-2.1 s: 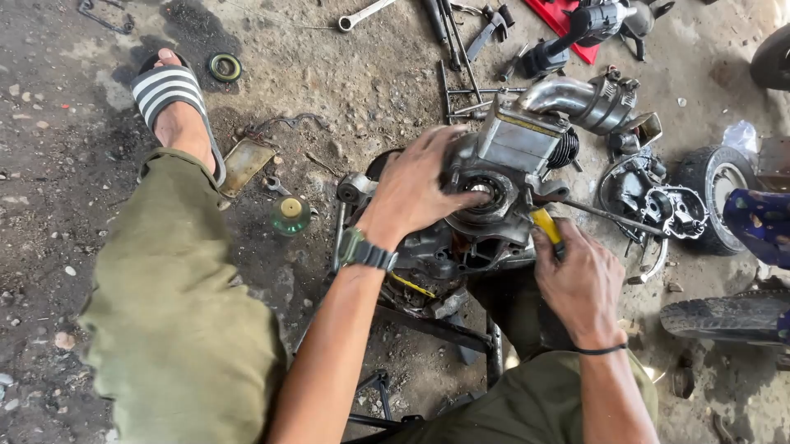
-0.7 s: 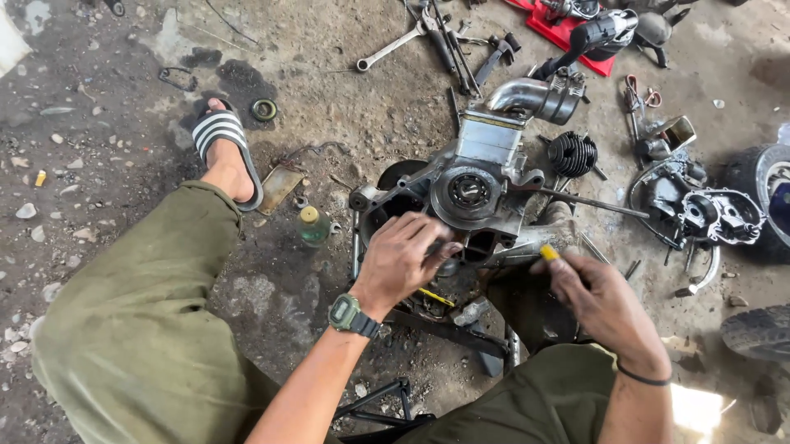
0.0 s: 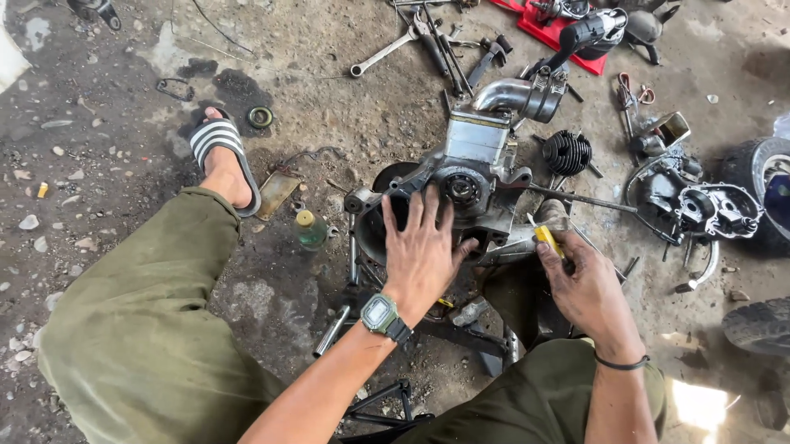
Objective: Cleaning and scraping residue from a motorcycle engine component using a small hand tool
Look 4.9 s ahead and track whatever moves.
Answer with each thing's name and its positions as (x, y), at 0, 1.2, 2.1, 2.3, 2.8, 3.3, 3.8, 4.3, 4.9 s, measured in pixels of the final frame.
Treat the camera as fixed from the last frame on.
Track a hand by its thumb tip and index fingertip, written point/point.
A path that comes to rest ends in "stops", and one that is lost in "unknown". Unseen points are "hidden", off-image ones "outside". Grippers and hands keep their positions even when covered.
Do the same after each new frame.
yellow utility knife: (548, 242) (473, 217) (470, 216) (470, 218) (466, 214) (463, 210) (467, 217) (471, 225) (516, 231)
metal engine crankcase with chrome intake pipe: (459, 195) (472, 207) (468, 201) (469, 202) (467, 201) (465, 202) (462, 203) (458, 201) (463, 193)
left hand: (476, 237)/(446, 205) (492, 163)/(466, 149) (480, 158)/(456, 145) (478, 158)/(452, 145) (479, 160)/(456, 143) (480, 157)/(454, 144) (474, 159)/(452, 142) (468, 183)/(446, 140) (459, 200)/(445, 142)
right hand: (540, 245)/(540, 238) (472, 206)/(468, 222) (475, 196)/(469, 220) (475, 195)/(470, 220) (469, 192)/(464, 216) (468, 191)/(462, 216) (446, 198)/(454, 216) (466, 210)/(461, 240) (512, 227)/(518, 233)

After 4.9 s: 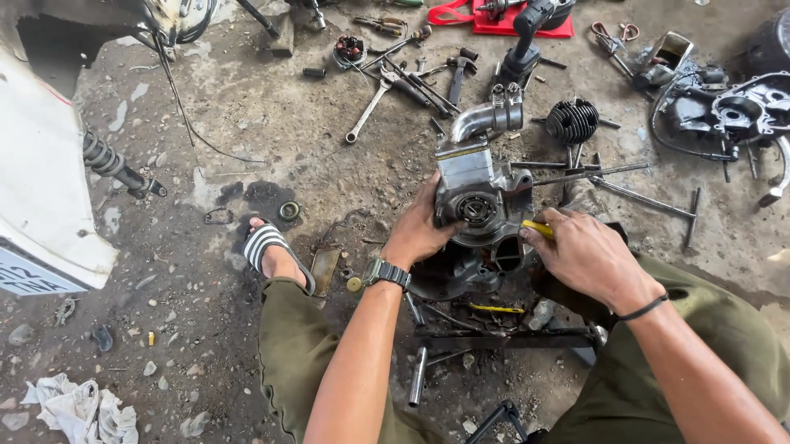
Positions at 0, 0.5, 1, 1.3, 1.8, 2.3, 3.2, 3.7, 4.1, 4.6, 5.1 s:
yellow utility knife: (538, 229) (536, 222) (528, 222) (527, 218) (515, 213) (519, 218) (512, 217) (516, 212) stops
left hand: (474, 221)/(440, 175) (460, 223)/(437, 174) (468, 215)/(439, 184) (467, 209)/(440, 184) (459, 207)/(438, 181) (461, 208)/(440, 183) (468, 203)/(446, 183) stops
right hand: (531, 229)/(543, 229) (522, 222)/(537, 224) (519, 225)/(538, 219) (512, 216)/(540, 221) (508, 216)/(532, 224) (515, 217)/(535, 227) (509, 215)/(520, 234) (510, 213)/(525, 230) (503, 216)/(522, 229) (505, 207)/(523, 225) (505, 209)/(525, 222)

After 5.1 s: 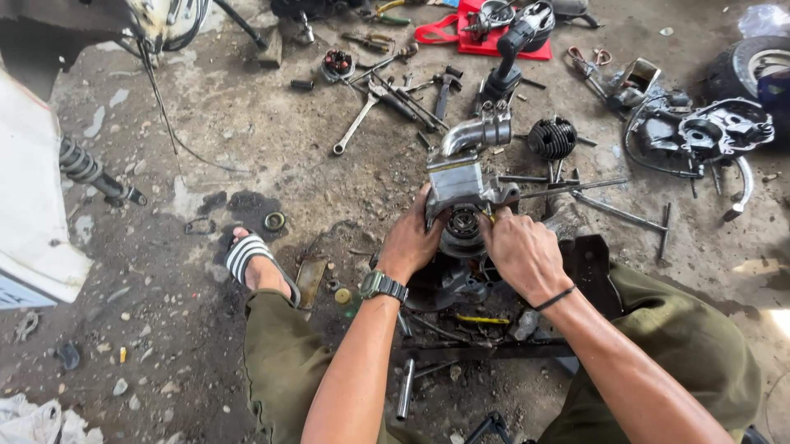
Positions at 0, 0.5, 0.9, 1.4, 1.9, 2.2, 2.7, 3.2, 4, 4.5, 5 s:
right hand: (486, 217)/(505, 230) (486, 223)/(501, 235) (480, 220)/(502, 233) (481, 219)/(502, 232) (479, 222)/(496, 235) (485, 215)/(501, 228) (485, 220)/(503, 229) (484, 228)/(501, 233) (496, 225)/(513, 232) (506, 219)/(525, 220) (503, 224)/(519, 217)

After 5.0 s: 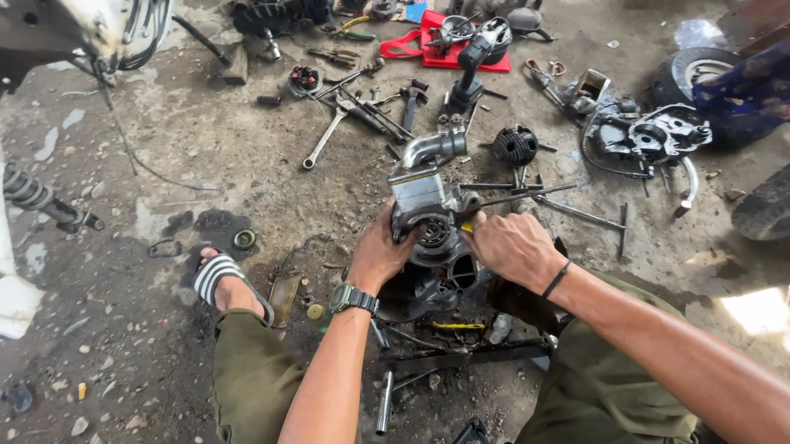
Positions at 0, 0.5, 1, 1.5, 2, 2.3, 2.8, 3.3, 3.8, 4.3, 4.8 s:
yellow utility knife: (468, 228) (466, 230) (462, 231) (457, 228) (453, 226) (451, 227) (450, 228) (450, 222) (447, 224) (443, 223) (440, 225)
left hand: (426, 224)/(396, 197) (429, 224)/(399, 196) (433, 222)/(401, 196) (434, 223)/(404, 195) (436, 224)/(404, 195) (435, 223)/(403, 197) (437, 223)/(402, 197) (438, 226)/(401, 196) stops
right hand: (471, 227)/(487, 219) (472, 233)/(489, 233) (465, 235)/(481, 241) (455, 230)/(470, 240) (446, 231)/(468, 242) (443, 231)/(465, 246) (445, 230)/(460, 247) (443, 227)/(461, 242) (442, 230)/(461, 242) (440, 222)/(453, 239) (437, 229)/(453, 241)

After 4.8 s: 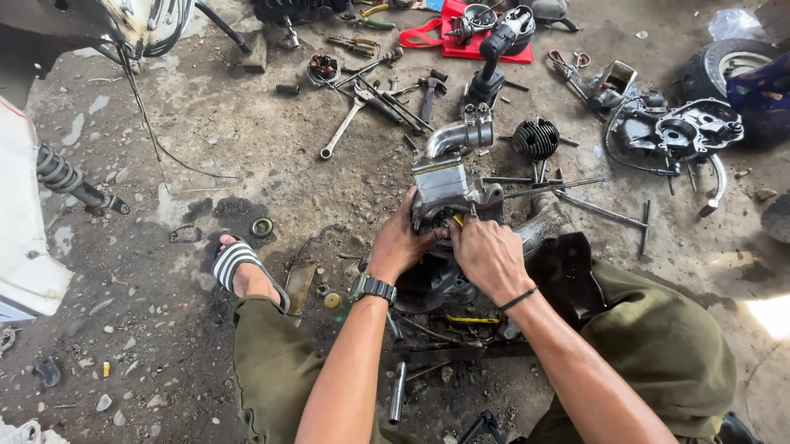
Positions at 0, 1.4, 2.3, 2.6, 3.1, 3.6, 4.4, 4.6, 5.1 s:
yellow utility knife: (458, 221) (483, 260) (488, 261) (486, 267) (493, 270) (528, 256) (518, 268) stops
metal engine crankcase with chrome intake pipe: (446, 232) (442, 232) (435, 239) (436, 240) (433, 239) (429, 241) (421, 242) stops
left hand: (457, 227)/(414, 195) (435, 210)/(414, 187) (391, 252)/(373, 269) (426, 279)/(402, 249) (433, 288)/(423, 259) (470, 267)/(466, 248) (411, 335)/(396, 335) (368, 343)/(350, 349) (421, 330)/(388, 308)
right hand: (455, 225)/(470, 237) (476, 266)/(478, 262) (483, 267)/(481, 266) (479, 272)/(478, 265) (487, 276)/(486, 269) (523, 270)/(528, 255) (511, 280)/(516, 267) stops

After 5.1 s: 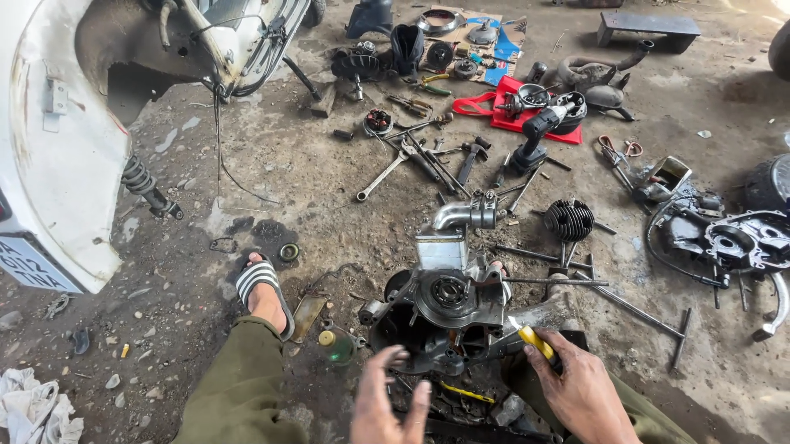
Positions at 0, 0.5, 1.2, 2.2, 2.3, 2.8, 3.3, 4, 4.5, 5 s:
yellow utility knife: (533, 342) (540, 346) (535, 350) (521, 306) (520, 305) (522, 305) (525, 305) (530, 304) stops
metal engine crankcase with chrome intake pipe: (444, 296) (447, 296) (448, 297) (480, 304) (483, 302) (484, 300) (489, 300) stops
left hand: (423, 386)/(398, 355) (490, 333)/(460, 302) (495, 312)/(447, 296) (498, 303)/(486, 303) (495, 300)/(488, 302) (499, 302)/(483, 296) (500, 304)/(482, 289) (506, 301)/(483, 288) (504, 298)/(483, 286) (506, 295)/(488, 293)
right hand: (531, 354)/(537, 338) (535, 356)/(542, 345) (531, 362)/(537, 351) (517, 309)/(533, 302) (518, 308)/(527, 295) (520, 310)/(530, 292) (521, 309)/(536, 293) (526, 306)/(541, 295) (523, 303)/(542, 297) (524, 306)/(548, 301)

